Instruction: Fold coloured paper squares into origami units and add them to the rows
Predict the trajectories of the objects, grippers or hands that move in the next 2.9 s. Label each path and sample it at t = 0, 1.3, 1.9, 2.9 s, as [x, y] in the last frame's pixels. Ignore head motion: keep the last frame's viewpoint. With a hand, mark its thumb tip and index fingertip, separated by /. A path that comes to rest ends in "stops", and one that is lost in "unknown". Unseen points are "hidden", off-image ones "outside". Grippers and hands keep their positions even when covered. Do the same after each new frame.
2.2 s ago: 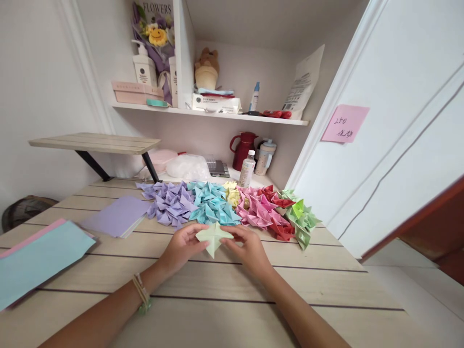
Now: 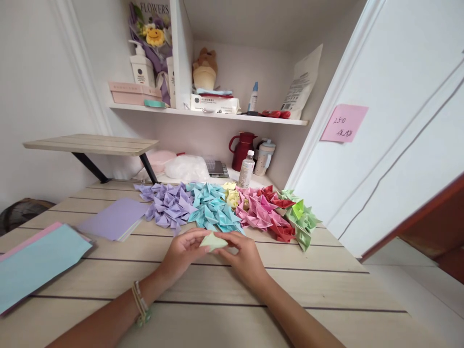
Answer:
light green origami paper: [213, 242] [216, 242] [214, 248] [213, 252]
left hand: [210, 249]/[212, 233] [208, 249]/[213, 243] [208, 251]/[216, 243] [215, 249]/[212, 246]
right hand: [216, 251]/[214, 236] [223, 245]/[218, 238] [219, 249]/[218, 247] [217, 250]/[218, 251]

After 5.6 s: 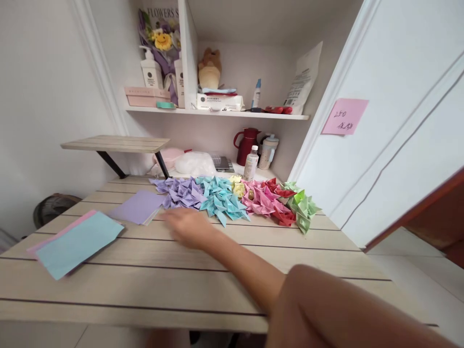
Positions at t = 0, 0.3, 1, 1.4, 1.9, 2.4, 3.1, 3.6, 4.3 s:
light blue origami paper: [80, 242] [111, 234] [182, 218] [235, 215] [234, 216] [234, 205] [227, 207] [227, 208] [232, 209]

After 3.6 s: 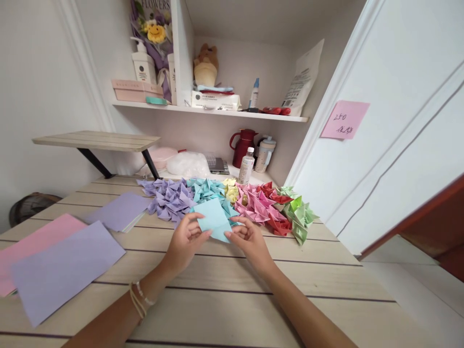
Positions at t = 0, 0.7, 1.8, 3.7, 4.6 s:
light blue origami paper: [213, 218] [219, 219] [225, 233] [229, 240] [224, 237]
left hand: [212, 233]/[206, 219] [208, 228]/[209, 226] [215, 235]/[212, 228] [216, 235]/[215, 236] [214, 235]/[212, 235]
right hand: [229, 233]/[230, 223] [231, 234]/[231, 221] [227, 237]/[229, 240] [225, 244]/[223, 233] [232, 233]/[233, 233]

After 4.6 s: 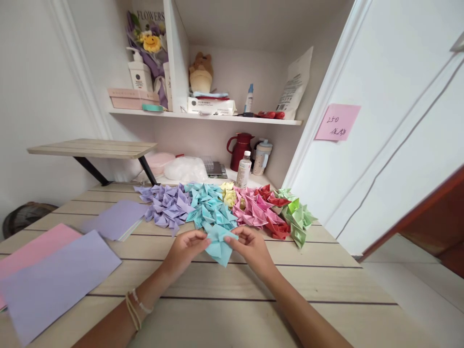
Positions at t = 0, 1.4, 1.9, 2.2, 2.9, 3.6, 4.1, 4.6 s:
light blue origami paper: [220, 245] [208, 240] [216, 243] [216, 244] [216, 249] [213, 241] [218, 245] [217, 252]
left hand: [211, 241]/[210, 241] [213, 246]/[211, 237] [214, 249]/[212, 234] [210, 240]/[210, 238] [217, 258]/[214, 242] [214, 247]/[216, 236] stops
right hand: [229, 239]/[231, 239] [221, 247]/[215, 241] [225, 243]/[220, 237] [224, 241]/[224, 240] [222, 242]/[219, 238] [219, 249]/[213, 242] [225, 244]/[221, 241] [220, 246]/[218, 241]

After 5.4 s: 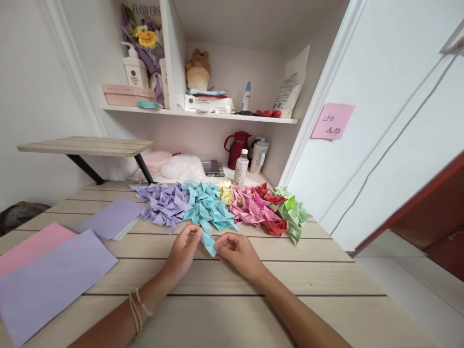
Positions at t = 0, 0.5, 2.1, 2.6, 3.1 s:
lavender origami paper: [54, 280] [54, 280] [21, 288] [52, 268] [208, 235]
left hand: [203, 231]/[202, 234] [210, 240]/[206, 231] [206, 237]/[204, 236] [205, 233]/[207, 232] [199, 232]/[188, 206]
right hand: [216, 248]/[215, 249] [222, 240]/[220, 240] [85, 288]/[77, 285] [114, 249]/[110, 254] [229, 231]/[226, 230]

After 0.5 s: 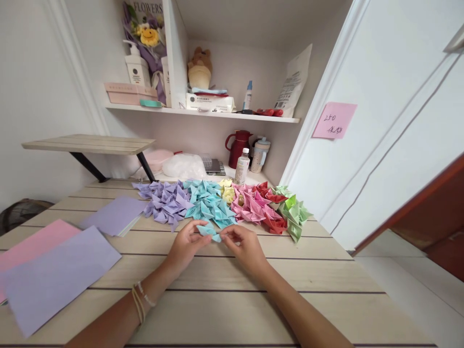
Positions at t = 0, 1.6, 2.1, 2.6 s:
lavender origami paper: [59, 275] [31, 280] [61, 260] [211, 231]
left hand: [212, 237]/[207, 228] [207, 234]/[206, 233] [206, 230]/[208, 229] [201, 229]/[191, 203]
right hand: [224, 236]/[221, 237] [91, 282]/[83, 279] [118, 244]/[115, 248] [231, 228]/[228, 227]

